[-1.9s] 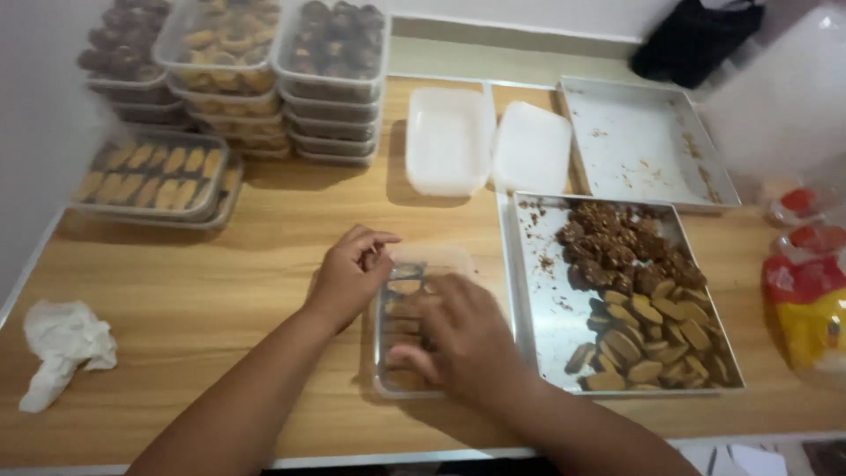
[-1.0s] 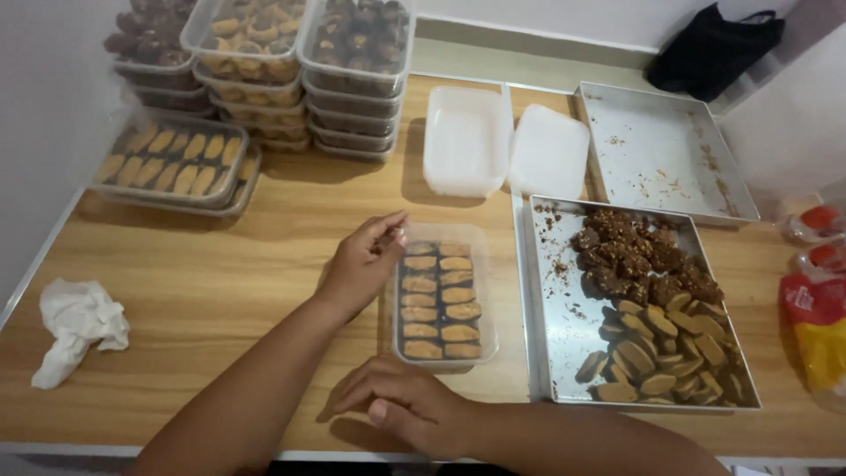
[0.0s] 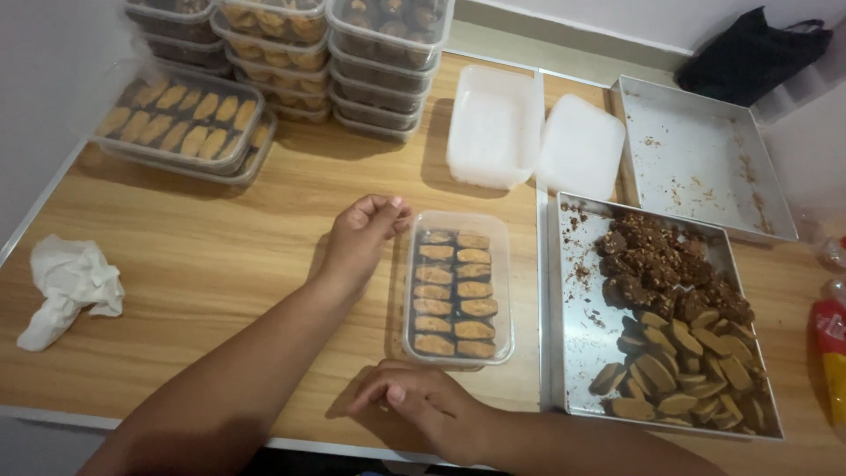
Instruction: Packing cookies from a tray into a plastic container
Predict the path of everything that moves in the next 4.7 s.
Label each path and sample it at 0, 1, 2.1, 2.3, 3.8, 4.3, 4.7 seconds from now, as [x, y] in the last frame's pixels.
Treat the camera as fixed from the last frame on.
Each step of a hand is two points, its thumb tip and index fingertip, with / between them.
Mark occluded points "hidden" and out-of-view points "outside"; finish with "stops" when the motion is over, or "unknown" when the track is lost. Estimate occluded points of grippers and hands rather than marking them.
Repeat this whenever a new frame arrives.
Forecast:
clear plastic container of oblong cookies: [457, 288] [457, 288] [457, 288] [457, 288] [492, 290] [484, 286] [420, 248]
left hand: [398, 201]/[403, 208] [426, 226]/[432, 217] [428, 239]/[427, 210] [428, 238]/[427, 209] [483, 277]/[486, 219] [512, 357]/[523, 238] [466, 303]/[459, 193]
right hand: [392, 387]/[350, 414] [396, 387]/[352, 413] [392, 391]/[353, 415] [393, 392]/[353, 413] [415, 400]/[382, 441] [489, 411]/[410, 447] [492, 414]/[403, 462]

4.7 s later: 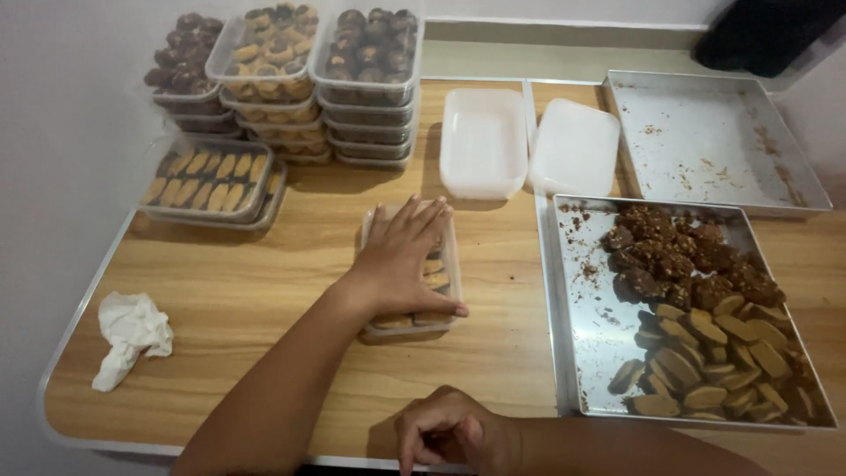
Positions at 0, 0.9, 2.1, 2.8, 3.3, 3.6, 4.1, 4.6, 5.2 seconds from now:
clear plastic container of oblong cookies: [411, 268] [410, 269] [414, 273] [414, 272] [428, 270] stops
left hand: [466, 316]/[450, 211] [470, 308]/[451, 209] [469, 280]/[452, 214] [473, 317]/[452, 215] [391, 212]/[391, 200] [407, 226]/[408, 193] [421, 246]/[403, 193] [478, 323]/[456, 217] [474, 285]/[449, 238]
right hand: [476, 420]/[408, 474] [468, 421]/outside [454, 436]/outside [446, 455]/outside [433, 410]/[384, 399] [431, 383]/[387, 389] [408, 396]/[384, 399] [452, 426]/[385, 413] [442, 451]/[384, 435]

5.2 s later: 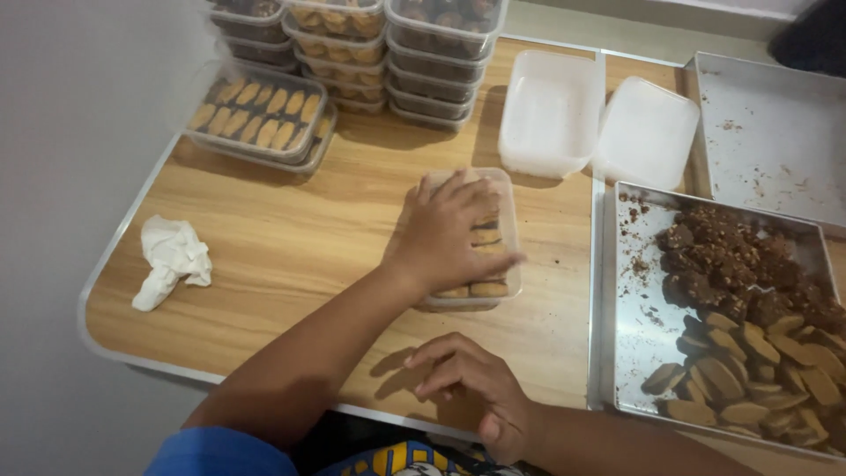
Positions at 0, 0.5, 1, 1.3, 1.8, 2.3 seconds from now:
clear plastic container of oblong cookies: [468, 238] [468, 238] [468, 238] [468, 238] [439, 256] [411, 266]
left hand: [524, 260]/[499, 208] [452, 314]/[461, 193] [494, 269]/[475, 174] [536, 275]/[517, 173] [505, 292]/[487, 193] [363, 236]/[356, 271]
right hand: [488, 419]/[419, 394] [498, 410]/[424, 396] [517, 428]/[430, 405] [528, 447]/[430, 404] [510, 455]/[429, 406] [506, 464]/[423, 433]

